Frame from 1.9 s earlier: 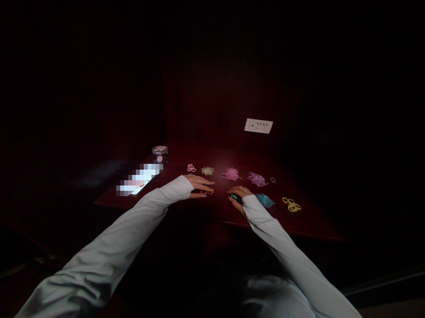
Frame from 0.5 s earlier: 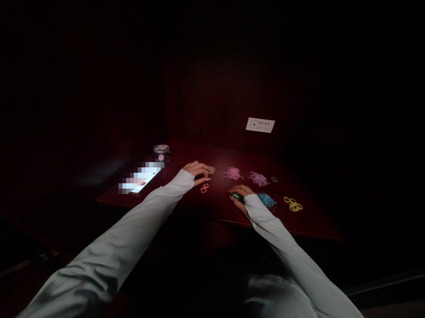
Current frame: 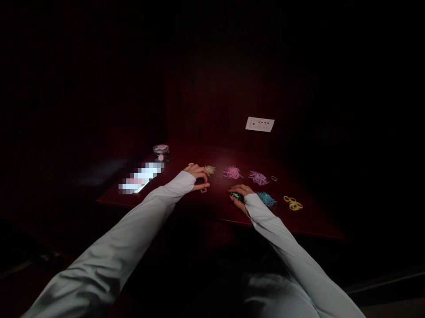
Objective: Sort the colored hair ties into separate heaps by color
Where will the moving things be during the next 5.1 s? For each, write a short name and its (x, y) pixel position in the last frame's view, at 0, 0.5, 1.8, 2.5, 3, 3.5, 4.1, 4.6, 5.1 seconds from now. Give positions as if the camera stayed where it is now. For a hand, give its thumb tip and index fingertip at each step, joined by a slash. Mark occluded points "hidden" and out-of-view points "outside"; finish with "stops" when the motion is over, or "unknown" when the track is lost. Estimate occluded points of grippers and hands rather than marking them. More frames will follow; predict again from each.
left hand: (209, 185)/(204, 184) (197, 180)/(204, 183) (207, 189)/(203, 189) (207, 191)/(203, 191) (208, 191)/(205, 190) stops

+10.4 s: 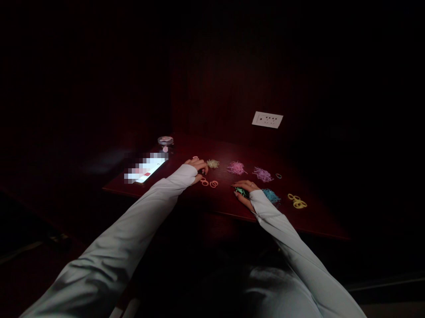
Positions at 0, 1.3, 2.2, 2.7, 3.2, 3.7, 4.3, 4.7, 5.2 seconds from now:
left hand: (198, 175)/(205, 175) (212, 185)/(217, 184) (211, 183)/(215, 180) (211, 184)/(214, 182) (208, 171)/(209, 171) (193, 156)/(194, 159) (197, 170)/(201, 169) (200, 167)/(203, 167) (197, 185)/(201, 185)
right hand: (235, 192)/(231, 187) (236, 191)/(232, 187) (254, 187)/(259, 183) (258, 187)/(259, 188) (282, 183)/(285, 183) (288, 193)/(287, 190) (284, 192)/(286, 189) (285, 190)/(286, 188) (280, 189)/(280, 186)

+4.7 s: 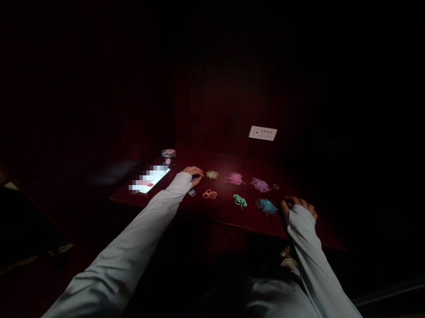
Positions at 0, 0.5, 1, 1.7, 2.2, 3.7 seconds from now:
left hand: (200, 178)/(203, 178) (197, 195)/(201, 195) (194, 195)/(196, 193) (206, 190)/(204, 191) (213, 196)/(216, 190) (218, 196)/(222, 194)
right hand: (282, 200)/(283, 198) (277, 199)/(277, 197) (278, 199)/(276, 197) (276, 200)/(276, 198) (278, 199)/(276, 196) (274, 193)/(272, 189)

